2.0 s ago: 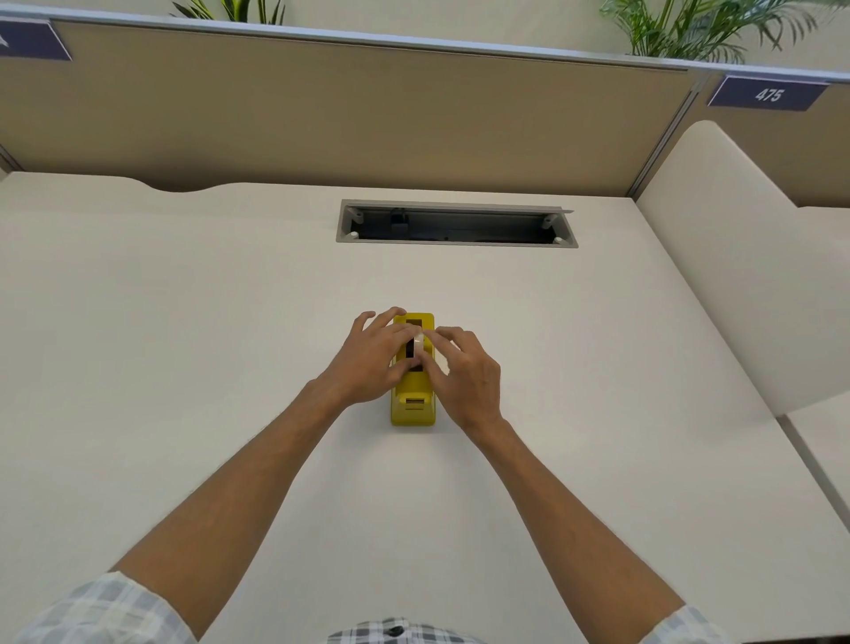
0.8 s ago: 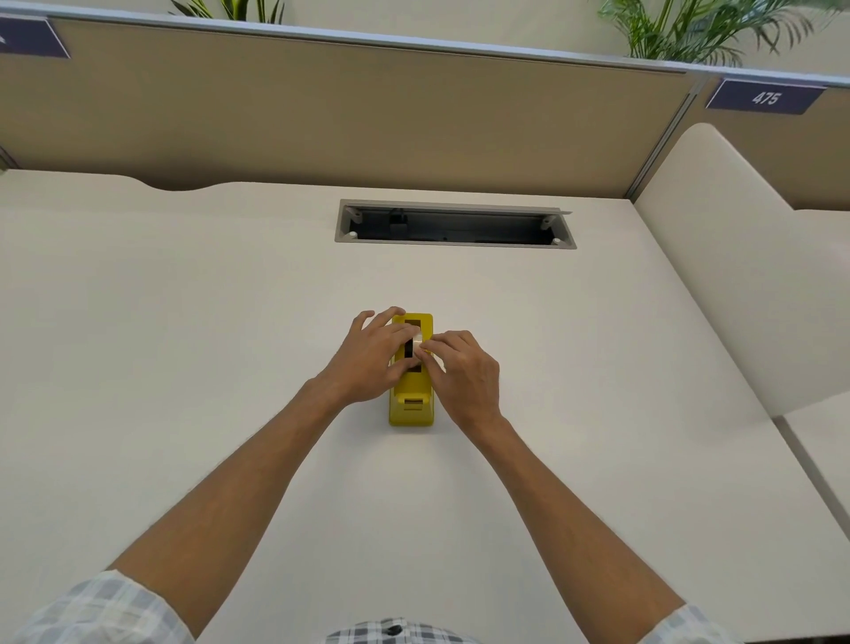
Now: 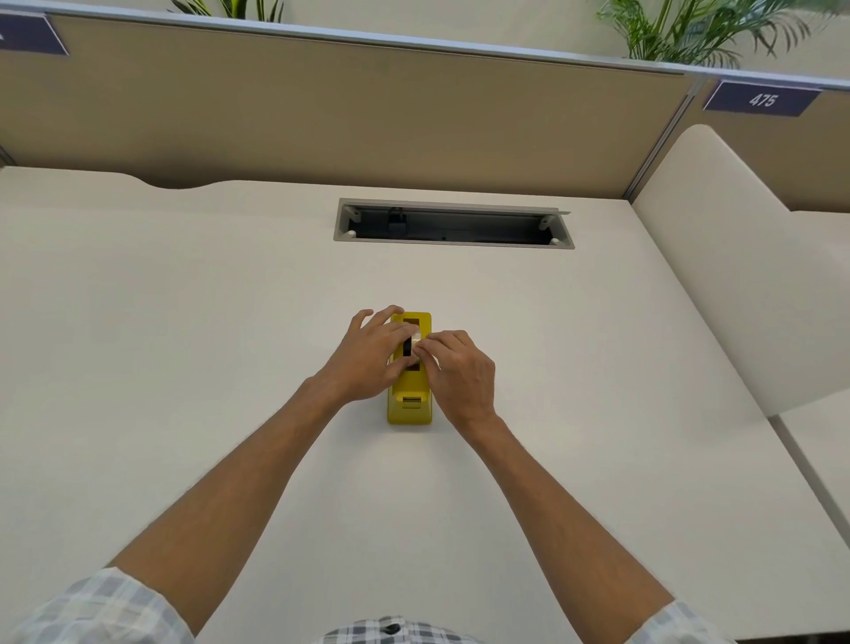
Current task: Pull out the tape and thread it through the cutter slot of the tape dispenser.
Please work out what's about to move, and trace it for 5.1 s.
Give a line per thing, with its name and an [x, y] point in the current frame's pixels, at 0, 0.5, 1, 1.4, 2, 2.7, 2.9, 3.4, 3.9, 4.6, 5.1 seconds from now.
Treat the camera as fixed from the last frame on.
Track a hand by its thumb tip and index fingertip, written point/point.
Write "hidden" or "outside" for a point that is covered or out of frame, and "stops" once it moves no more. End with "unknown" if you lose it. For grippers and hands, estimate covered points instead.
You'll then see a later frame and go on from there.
right hand: [426, 347]/[424, 351] [424, 349]/[422, 353] [431, 343]/[429, 349] [435, 349]/[432, 347] [423, 344]/[424, 343] [419, 341]/[418, 348] [417, 337]/[418, 347] [419, 337]/[419, 333] [422, 334]/[419, 339] [422, 338]/[421, 345] [418, 337]/[421, 335]

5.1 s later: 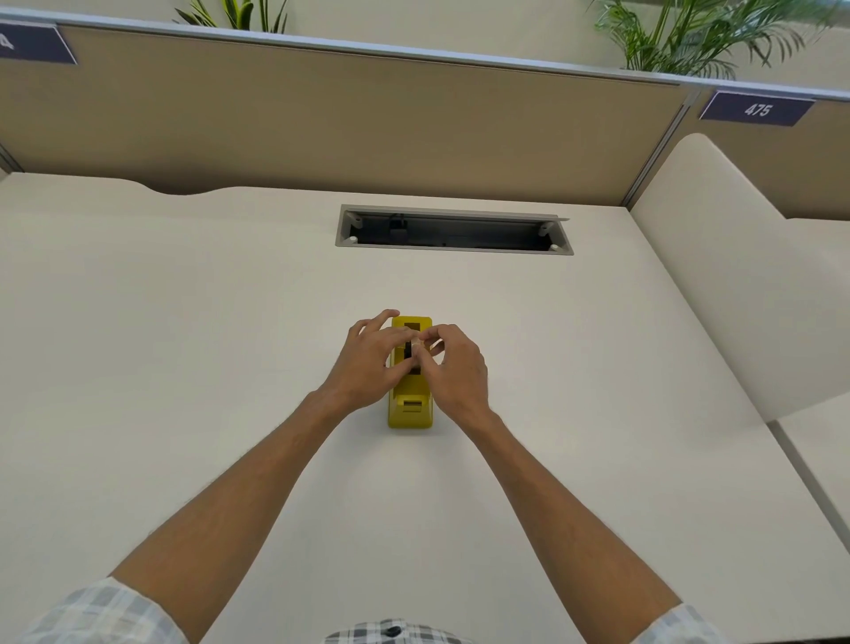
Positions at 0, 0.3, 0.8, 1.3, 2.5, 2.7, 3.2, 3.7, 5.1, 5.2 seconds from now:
left hand: [418, 353]/[420, 330] [419, 353]/[421, 331] [418, 353]/[420, 333] [410, 366]/[413, 322] [408, 370]/[404, 350] [406, 371]/[404, 367] [421, 381]/[406, 377] [419, 364]/[407, 375] [409, 374]/[411, 330] [413, 370]/[413, 331]
right hand: [418, 341]/[421, 339] [420, 340]/[417, 339] [421, 348]/[416, 350] [416, 365]/[412, 363] [415, 405]/[412, 405] [416, 413]/[413, 411] [416, 411]/[413, 410] [415, 409]/[412, 409] [419, 397]/[416, 397] [420, 393]/[416, 393]

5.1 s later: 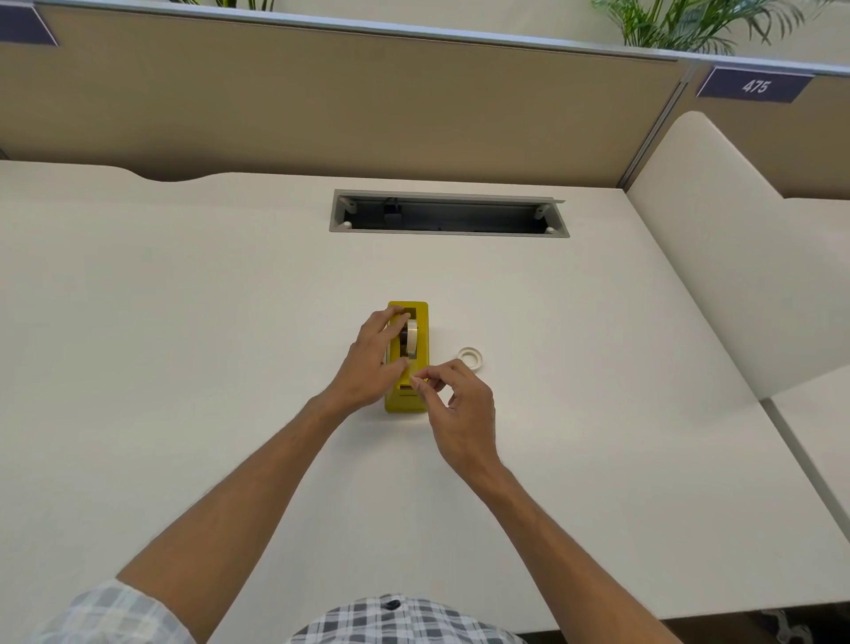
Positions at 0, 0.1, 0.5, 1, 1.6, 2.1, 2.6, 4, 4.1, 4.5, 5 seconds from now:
left hand: [405, 357]/[406, 313] [409, 353]/[409, 314] [412, 347]/[411, 316] [411, 346]/[411, 315] [414, 346]/[413, 317] [415, 334]/[412, 314] [416, 340]/[402, 297] [415, 336]/[408, 305] [416, 336]/[409, 306] [414, 337]/[412, 314] [412, 337]/[412, 319]
right hand: [415, 379]/[412, 379] [416, 374]/[412, 375] [424, 323]/[421, 324] [420, 293]/[416, 295] [417, 298]/[417, 302] [416, 300]/[415, 305] [416, 307]/[416, 310] [416, 323]/[414, 325] [417, 323]/[413, 326] [417, 321]/[414, 324] [422, 329]/[411, 318]

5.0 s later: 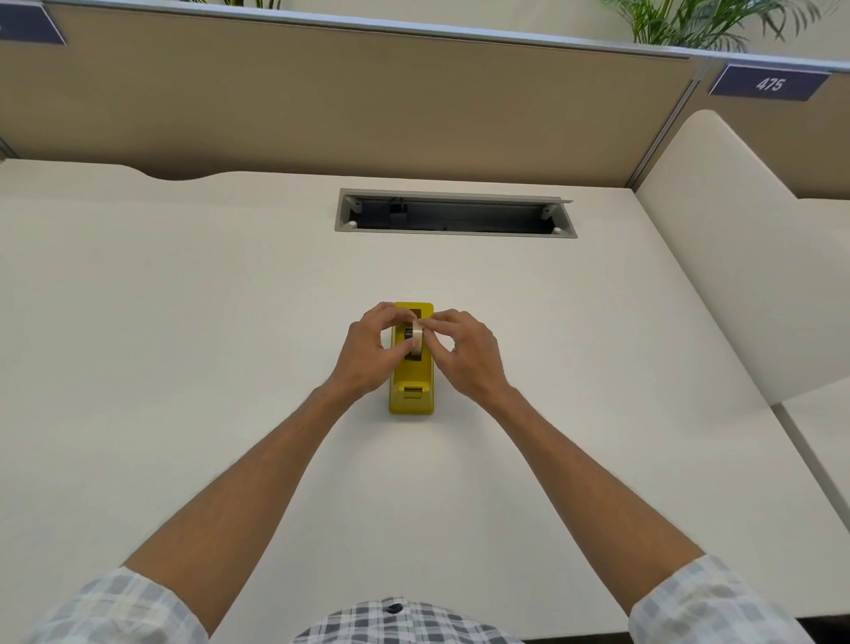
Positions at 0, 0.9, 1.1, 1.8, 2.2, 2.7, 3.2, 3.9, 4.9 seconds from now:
tape roll on black spool: [416, 335] [415, 335] [415, 335] [415, 335] [414, 335] [415, 335] [415, 334] [416, 335] [420, 317]
right hand: [427, 331]/[416, 320] [427, 332]/[417, 322] [426, 330]/[420, 318] [421, 327]/[417, 326] [421, 325]/[419, 327] [420, 322]/[417, 322] [419, 324]/[415, 321] [415, 350]/[414, 320] [414, 332]/[423, 305]

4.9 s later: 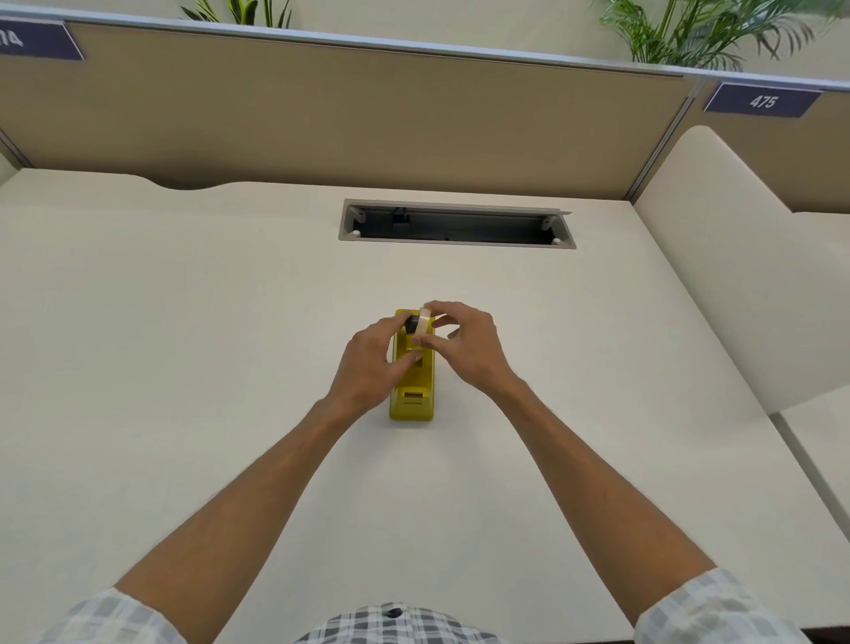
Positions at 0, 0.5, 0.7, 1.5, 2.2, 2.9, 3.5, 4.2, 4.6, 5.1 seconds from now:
tape roll on black spool: [421, 323] [429, 325] [430, 335] [423, 325] [419, 329] [417, 330] [416, 336] stops
left hand: [420, 350]/[412, 312] [427, 337]/[438, 320] [424, 346]/[436, 324] [399, 353]/[402, 311] [408, 347]/[417, 314] [410, 351]/[419, 316] [416, 355]/[422, 325] [423, 355]/[419, 323] stops
right hand: [415, 337]/[424, 312] [427, 330]/[439, 305] [435, 344]/[430, 323] [416, 328]/[426, 331] [412, 329]/[424, 344] [410, 330]/[420, 344] [407, 335]/[421, 337] [422, 352]/[424, 347] [419, 343]/[421, 340] [427, 339]/[424, 343]

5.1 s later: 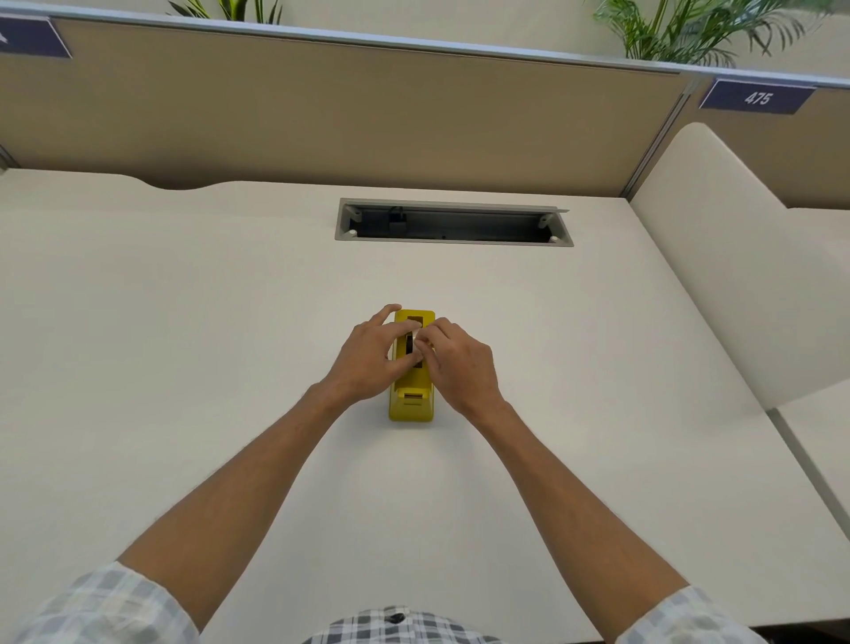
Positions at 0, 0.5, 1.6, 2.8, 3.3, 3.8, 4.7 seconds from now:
left hand: [422, 351]/[419, 322] [405, 359]/[413, 318] [401, 359]/[412, 317] [406, 358]/[400, 322] [402, 355]/[398, 347] [412, 393]/[410, 387] [413, 406]/[408, 388]
right hand: [427, 340]/[424, 344] [421, 352]/[423, 354] [422, 382]/[423, 384] [421, 404]/[423, 402] [421, 406]/[423, 401] [423, 405]/[425, 399] [425, 404]/[431, 385]

